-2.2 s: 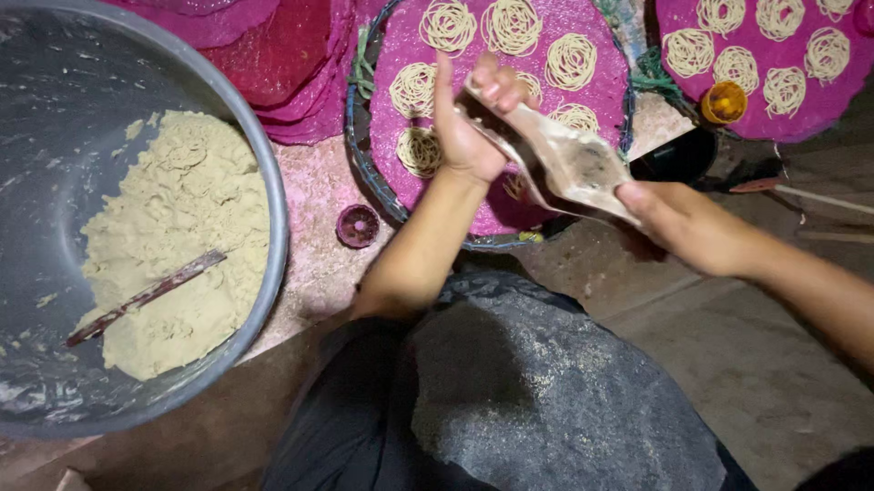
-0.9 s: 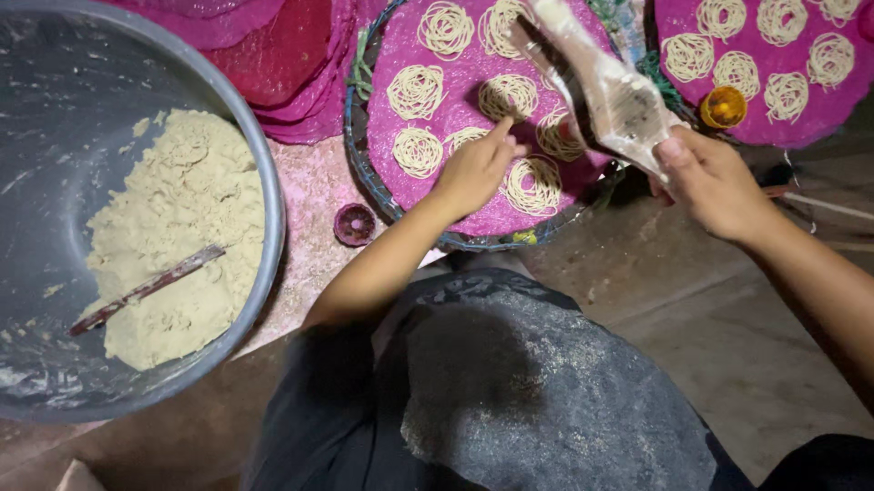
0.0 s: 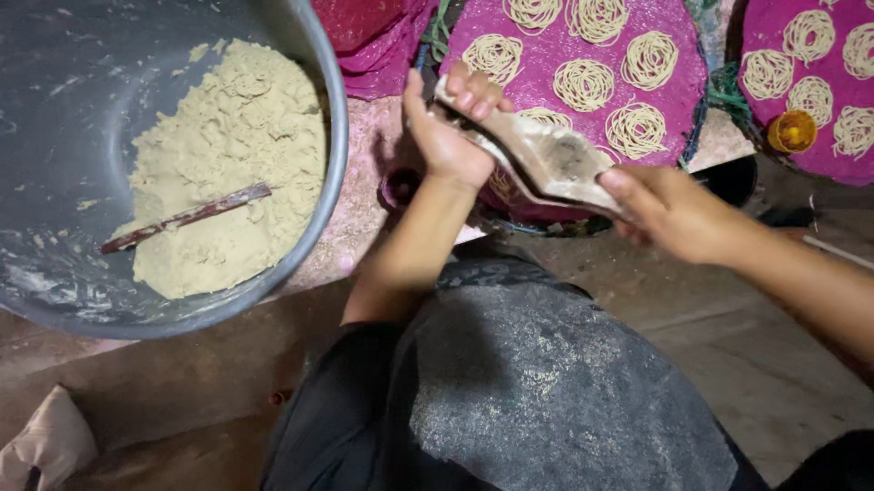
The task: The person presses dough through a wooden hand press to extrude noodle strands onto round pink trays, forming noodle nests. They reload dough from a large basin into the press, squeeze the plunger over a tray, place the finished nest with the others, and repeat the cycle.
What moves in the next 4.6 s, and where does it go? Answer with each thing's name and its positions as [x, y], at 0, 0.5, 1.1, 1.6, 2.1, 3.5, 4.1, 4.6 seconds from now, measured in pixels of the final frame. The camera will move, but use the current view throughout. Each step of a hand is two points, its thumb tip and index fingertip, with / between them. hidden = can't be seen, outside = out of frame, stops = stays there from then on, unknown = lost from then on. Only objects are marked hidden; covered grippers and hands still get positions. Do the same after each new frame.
wooden hand press: [557, 164] [559, 153] [553, 128] [687, 109] [785, 170] [808, 134] [787, 103] outside
left hand: [414, 65]/[451, 96] [418, 70]/[452, 96] [478, 116]/[511, 133] [552, 210]/[575, 195] [596, 219]/[598, 209] [519, 86]/[530, 56] outside outside
right hand: [606, 173]/[614, 213] [614, 162]/[617, 195] [613, 147]/[622, 172] [736, 175]/[671, 165] [803, 245]/[727, 209] [807, 219]/[722, 193] [773, 183]/[714, 156] outside/[832, 233]

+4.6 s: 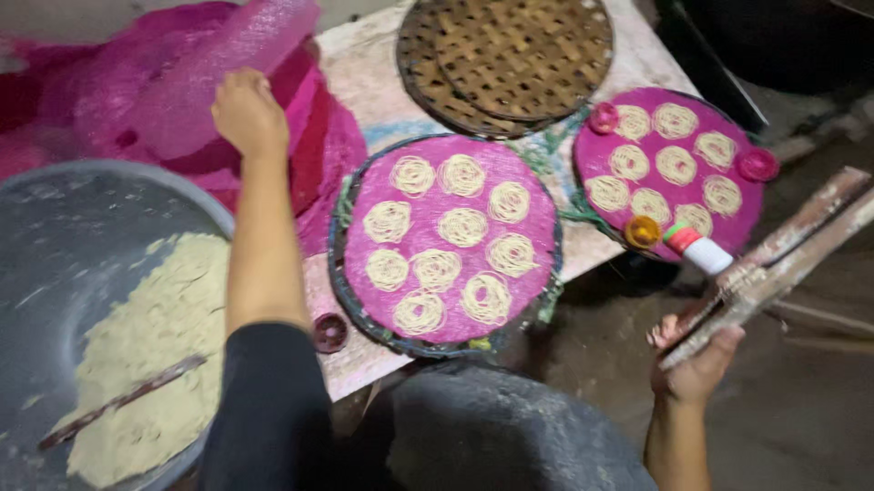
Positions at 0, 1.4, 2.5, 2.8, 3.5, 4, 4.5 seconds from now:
wooden hand press: [758, 280] [259, 472] outside outside outside outside outside
thin wooden spatula: [123, 400] [123, 400] [113, 384] [103, 395] [52, 352] [80, 408] outside
round pink mesh sheet: [225, 75] outside stops
left hand: [263, 69]/[261, 70] [268, 466]/[279, 445] [23, 416]/outside [1, 416]/outside outside outside [24, 414]/outside
right hand: [743, 336]/[695, 312] [332, 439]/[318, 380] [200, 336]/[155, 324] [194, 347]/[161, 332] [139, 309]/[142, 304] [159, 374]/[146, 372] [117, 320]/[105, 328]

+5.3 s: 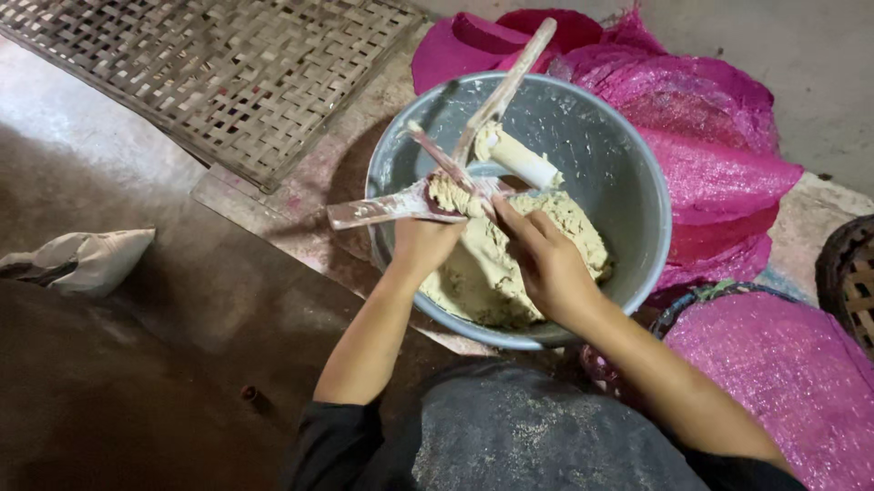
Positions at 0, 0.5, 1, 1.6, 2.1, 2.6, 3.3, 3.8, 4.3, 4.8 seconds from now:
wooden hand press: [457, 184] [434, 168] [457, 197] [467, 216] [428, 183] [471, 221] [384, 158] [560, 262] [547, 276] [733, 366]
thin wooden spatula: [464, 180] [508, 200] [536, 233] [510, 235] [490, 224] [499, 241] [535, 208] [423, 235] stops
left hand: [465, 206]/[452, 176] [454, 188]/[447, 152] [462, 212]/[426, 147] [470, 242]/[474, 186] [450, 199]/[431, 156] [475, 238]/[477, 182] [405, 178]/[403, 165] [523, 299]/[542, 264] [552, 297]/[559, 261] [683, 382]/[708, 351]
right hand: [524, 249]/[503, 199] [543, 260]/[532, 217] [583, 246]/[560, 236] [566, 245]/[524, 216] [515, 255]/[500, 215] [539, 253]/[527, 242] [603, 240]/[573, 211] [761, 231]/[711, 164] [599, 318]/[646, 288] [803, 450]/[752, 416]

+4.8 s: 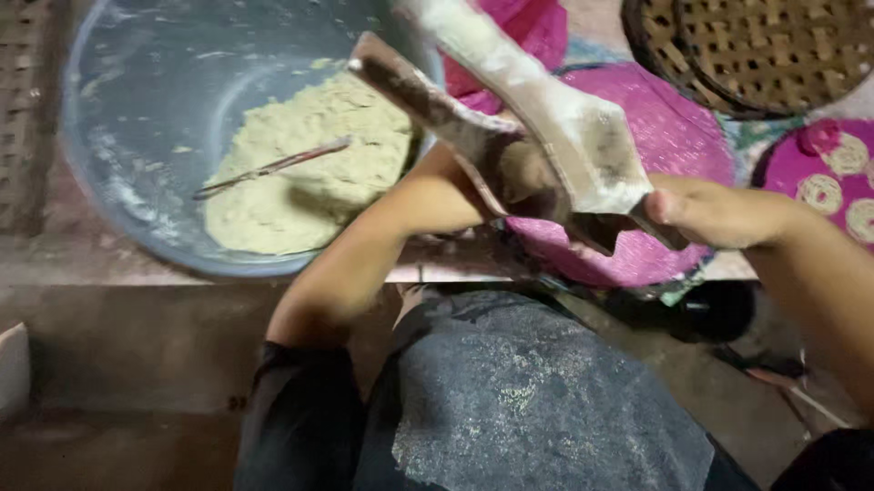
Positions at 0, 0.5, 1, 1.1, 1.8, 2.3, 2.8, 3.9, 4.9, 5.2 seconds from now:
wooden hand press: [560, 157] [625, 190] [613, 175] [610, 164] [606, 165] [640, 147] [591, 105] [594, 94] [621, 67] [636, 50]
left hand: [518, 200]/[534, 155] [505, 105]/[538, 100] [509, 94]/[527, 103] [504, 77]/[522, 88] [525, 112]/[556, 125] [530, 162]/[524, 128] [469, 15]/[504, 35] [511, 45]/[552, 79] outside/[541, 1] outside
right hand: [636, 205]/[602, 194] [691, 212]/[664, 265] [663, 205]/[666, 239] [660, 196]/[656, 223] [665, 190]/[646, 205] [692, 180]/[674, 217] [646, 127]/[645, 178] [650, 109]/[644, 141] [666, 88]/[664, 123] [682, 61]/[682, 98]

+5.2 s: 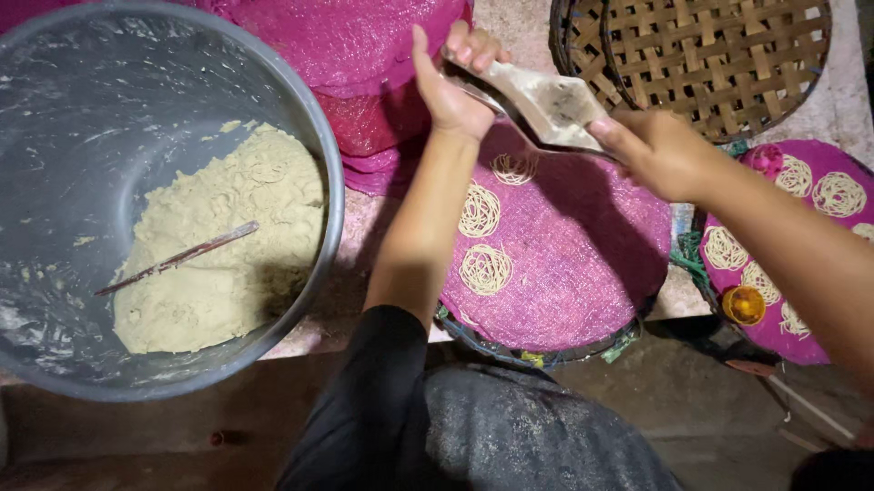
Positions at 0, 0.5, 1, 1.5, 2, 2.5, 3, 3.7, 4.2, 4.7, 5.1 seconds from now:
wooden hand press: [546, 106] [555, 97] [560, 85] [610, 111] [609, 97] [630, 102] [677, 74] [472, 455] [371, 287] [139, 313] [76, 336]
small noodle nest: hidden hidden hidden hidden [575, 154] [575, 154] [575, 154] [575, 154] [558, 200] [543, 243] [531, 275]
left hand: [414, 26]/[450, 57] [428, 12]/[466, 29] [476, 94]/[480, 94] [498, 9]/[540, 33] [500, 14]/[536, 40] [531, 14]/[570, 29] [580, 127]/[578, 75] [444, 396]/[467, 370] [333, 349]/[366, 322] [197, 353]/[196, 325] [146, 369]/[165, 366]
right hand: [592, 120]/[605, 147] [606, 115]/[613, 120] [604, 109]/[606, 129] [658, 129]/[657, 164] [657, 112]/[654, 132] [678, 121]/[681, 164] [697, 129]/[696, 150] outside/[604, 443] [523, 182]/[499, 174] [554, 159]/[561, 145] [534, 287]/[536, 271]

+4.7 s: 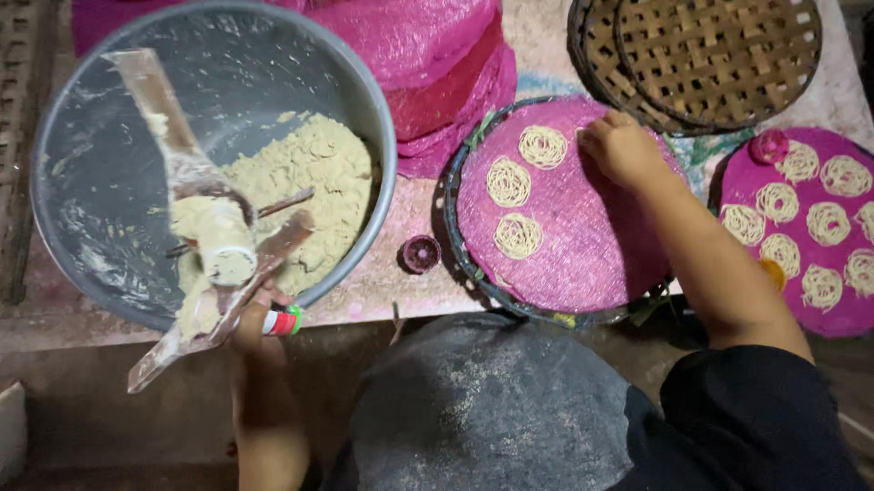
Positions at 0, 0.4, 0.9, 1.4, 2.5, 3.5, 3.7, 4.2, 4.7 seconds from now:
wooden hand press: [216, 259] [156, 283] [114, 241] [93, 255] [161, 225] [164, 207] [171, 207] [82, 174] [95, 175]
thin wooden spatula: [259, 214] [259, 214] [259, 214] [234, 173] [205, 174] [140, 192] [125, 222] [193, 216] [166, 210]
small noodle nest: [571, 215] [560, 246] [294, 211] hidden hidden hidden hidden hidden hidden
left hand: [262, 299]/[261, 277] [212, 319]/[227, 319] [153, 242]/[108, 229] [137, 246]/[80, 229] [208, 237]/[162, 191] [198, 227]/[152, 172] [210, 227]/[158, 167] [126, 179]/[56, 146] [131, 185]/[0, 150]
right hand: [578, 142]/[584, 130] [564, 254]/[566, 239] [328, 231]/[300, 212] [271, 172]/[262, 170] [247, 162]/[242, 159] [254, 166]/[230, 153] [189, 202]/[169, 194] [256, 229]/[230, 203] [214, 212]/[188, 188]

